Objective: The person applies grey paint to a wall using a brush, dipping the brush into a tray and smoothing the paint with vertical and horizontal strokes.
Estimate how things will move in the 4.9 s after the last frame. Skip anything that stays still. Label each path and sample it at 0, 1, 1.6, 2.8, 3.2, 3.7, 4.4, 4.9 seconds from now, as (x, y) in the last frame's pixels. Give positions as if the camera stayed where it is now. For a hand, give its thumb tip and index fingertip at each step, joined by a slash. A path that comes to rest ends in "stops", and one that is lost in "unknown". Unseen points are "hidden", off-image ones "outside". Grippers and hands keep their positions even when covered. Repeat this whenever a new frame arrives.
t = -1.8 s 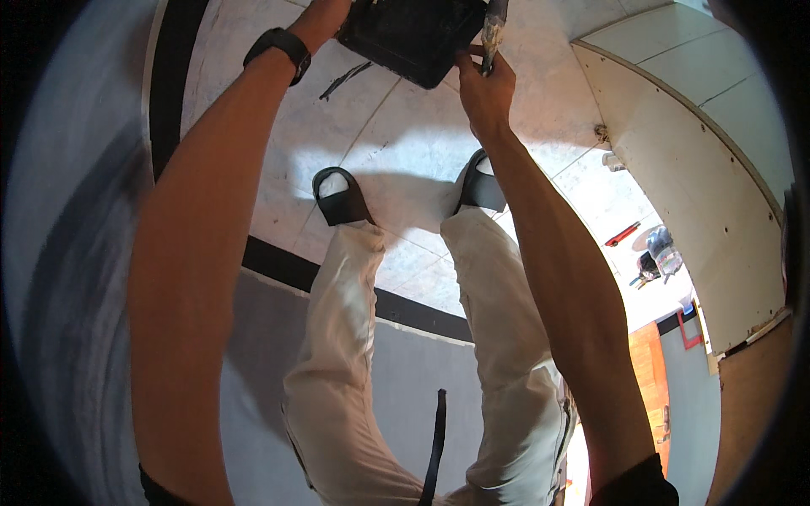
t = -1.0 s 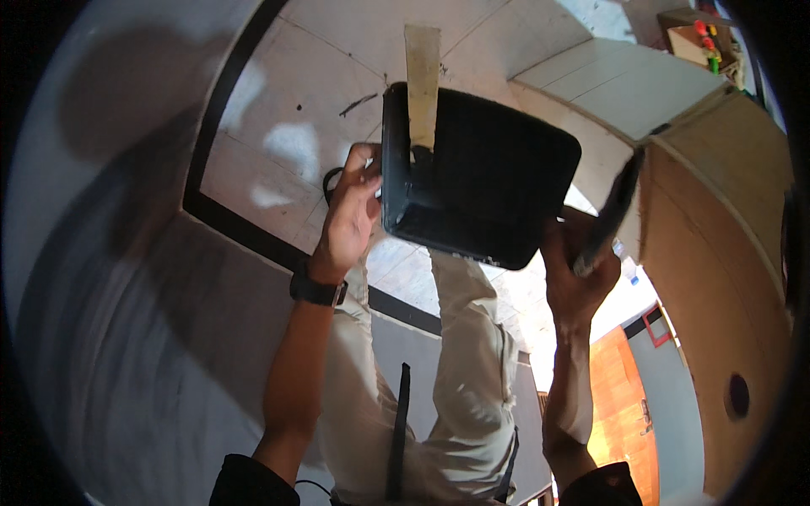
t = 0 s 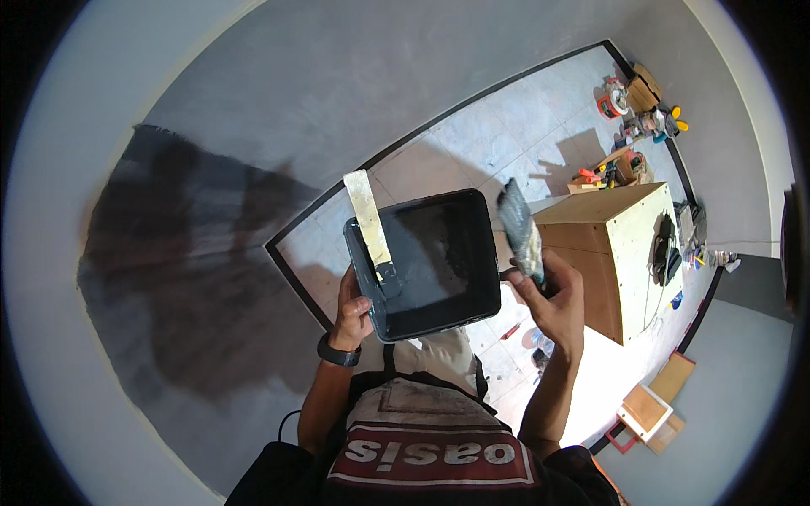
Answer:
black square paint tray: (427, 264) (430, 267) (378, 245) (421, 219) stops
wide paintbrush with green handle: (525, 243) (543, 252) (486, 233) (455, 210) (464, 219) (431, 217) (386, 209) (397, 193)
narrow brush with pale wooden handle: (371, 231) (360, 243) (336, 238) (413, 210) (412, 211) (412, 211) (412, 212) (436, 233)
left hand: (365, 299)/(375, 248) (356, 304)/(374, 272) (333, 280)/(337, 259) (403, 227)/(407, 221) (403, 211)/(400, 204) (427, 233)/(430, 229) (393, 219)/(395, 221) (404, 208)/(403, 206)
right hand: (511, 273)/(517, 268) (559, 301)/(546, 300) (484, 250)/(485, 253) (447, 224)/(448, 225) (463, 230)/(465, 231) (446, 230)/(444, 225) (411, 203)/(416, 200) (443, 233)/(444, 227)

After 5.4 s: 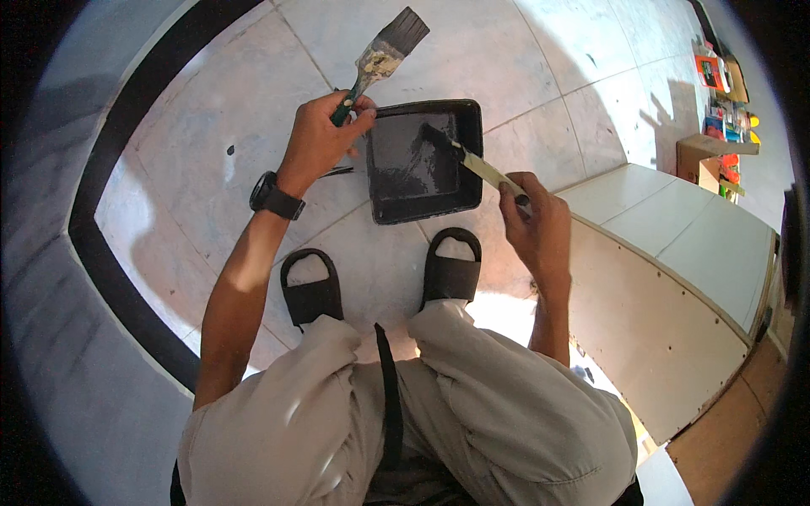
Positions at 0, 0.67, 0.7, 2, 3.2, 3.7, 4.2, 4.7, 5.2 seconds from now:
wide paintbrush with green handle: (378, 61) (340, 83) (342, 84) (315, 87) (319, 80) (319, 82) (316, 83) (320, 84) (323, 79)
narrow brush with pale wooden handle: (478, 166) (483, 192) (490, 184) (477, 183) (463, 144) (497, 147) (494, 166) (473, 198) (468, 200)
left hand: (372, 116)/(370, 110) (354, 130)/(351, 122) (355, 131)/(351, 124) (345, 133)/(342, 125) (349, 126)/(346, 119) stops
right hand: (500, 193)/(503, 186) (503, 214)/(506, 208) (501, 208)/(504, 202) (491, 202)/(495, 198) (486, 167)/(491, 162) (510, 168)/(521, 166) (504, 191)/(508, 190) (493, 202)/(498, 203) (497, 202)/(502, 205)

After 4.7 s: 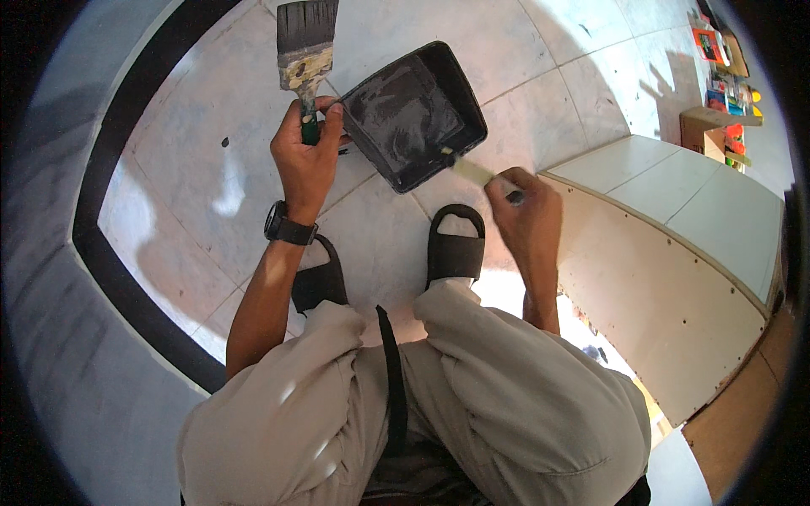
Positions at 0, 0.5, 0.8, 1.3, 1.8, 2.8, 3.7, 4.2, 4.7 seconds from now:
wide paintbrush with green handle: (306, 66) (310, 60) (312, 50) (255, 74) (377, 84) (463, 99) (503, 83) (518, 81) (530, 77)
narrow brush with pale wooden handle: (472, 171) (467, 173) (461, 115) (428, 50) stops
left hand: (337, 107)/(333, 102) (339, 106)/(337, 100) (338, 94)/(336, 88) (265, 110)/(300, 102) (325, 133)/(394, 174) (374, 148)/(353, 125) (380, 149)/(366, 140) (379, 145)/(368, 141) (382, 148)/(370, 146)
right hand: (493, 173)/(499, 175) (497, 172)/(502, 176) (493, 109)/(502, 109) (464, 18)/outside (414, 136)/(419, 97) (450, 112)/(463, 106) (495, 83)/(509, 90) (511, 80)/(525, 87) (520, 80)/(533, 82)

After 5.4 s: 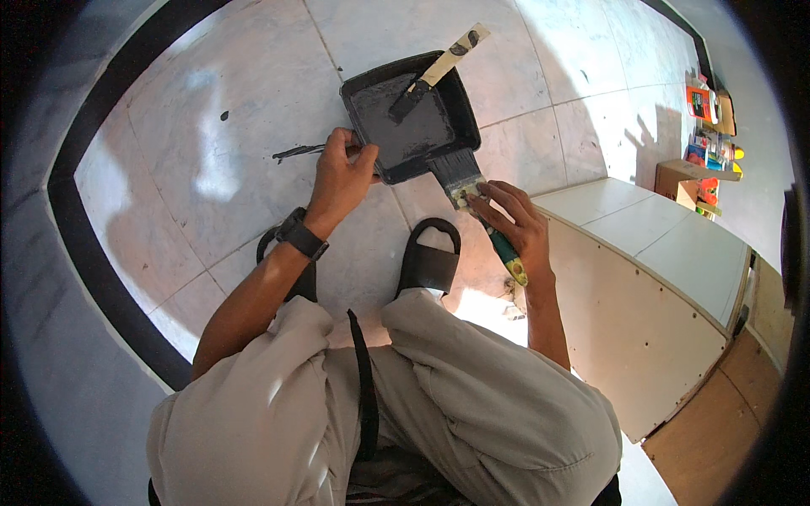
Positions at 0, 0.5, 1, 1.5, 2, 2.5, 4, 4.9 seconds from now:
black square paint tray: (410, 116) (456, 117) (466, 117) stops
wide paintbrush with green handle: (473, 202) (527, 171) outside (196, 11) hidden (167, 15) (107, 32) (166, 47)
left hand: (374, 146)/(364, 144) (431, 143)/(413, 134) (267, 180)/(273, 161) (85, 211)/(90, 187) unknown
right hand: (482, 225)/(471, 199) (542, 180)/(544, 174) outside (197, 4)/outside unknown

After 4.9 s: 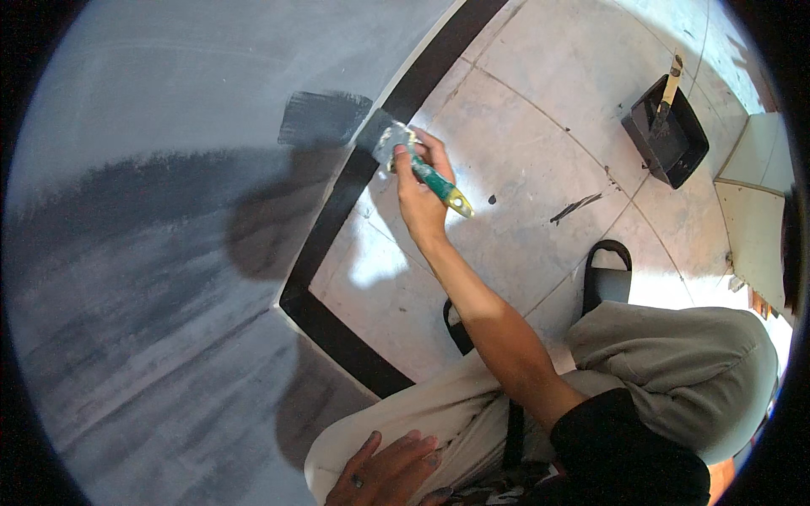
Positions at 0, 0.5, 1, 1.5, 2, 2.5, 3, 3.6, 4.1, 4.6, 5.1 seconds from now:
wide paintbrush with green handle: (405, 154) (380, 153) (306, 140) (321, 143) (372, 156) (369, 160) (316, 141) (285, 139) (233, 146) (230, 144) (300, 158)
right hand: (397, 147)/(405, 130) (370, 153)/(379, 128) (302, 145)/(317, 95) (308, 140)/(328, 108) (354, 148)/(370, 131) (357, 154)/(374, 136) (301, 150)/(319, 114) (281, 145)/(305, 111) (217, 145)/(240, 93) (204, 140)/(235, 103) (278, 139)/(304, 119)

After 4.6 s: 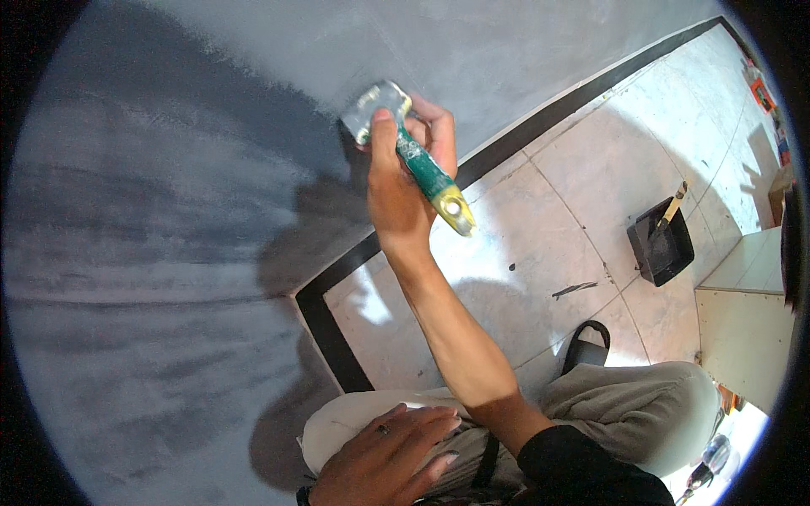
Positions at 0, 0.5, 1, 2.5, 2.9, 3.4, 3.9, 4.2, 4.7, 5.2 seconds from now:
wide paintbrush with green handle: (395, 134) (422, 169) (428, 176) (370, 156) (407, 175) (345, 116) (317, 78) (429, 153) (375, 115) (454, 194)
left hand: (445, 462)/(456, 419) (451, 455)/(462, 414) (452, 458)/(463, 423) (458, 476)/(455, 448) (458, 478)/(451, 455) (470, 473)/(462, 449) (478, 474)/(475, 438) (471, 476)/(464, 451) (465, 472)/(466, 439) (462, 474)/(465, 443)
right hand: (386, 121)/(406, 112) (418, 150)/(433, 146) (420, 161)/(437, 154) (350, 151)/(358, 117) (402, 178)/(395, 150) (344, 133)/(330, 94) (279, 92)/(286, 50) (423, 146)/(443, 132) (376, 115)/(408, 97) (450, 182)/(463, 178)

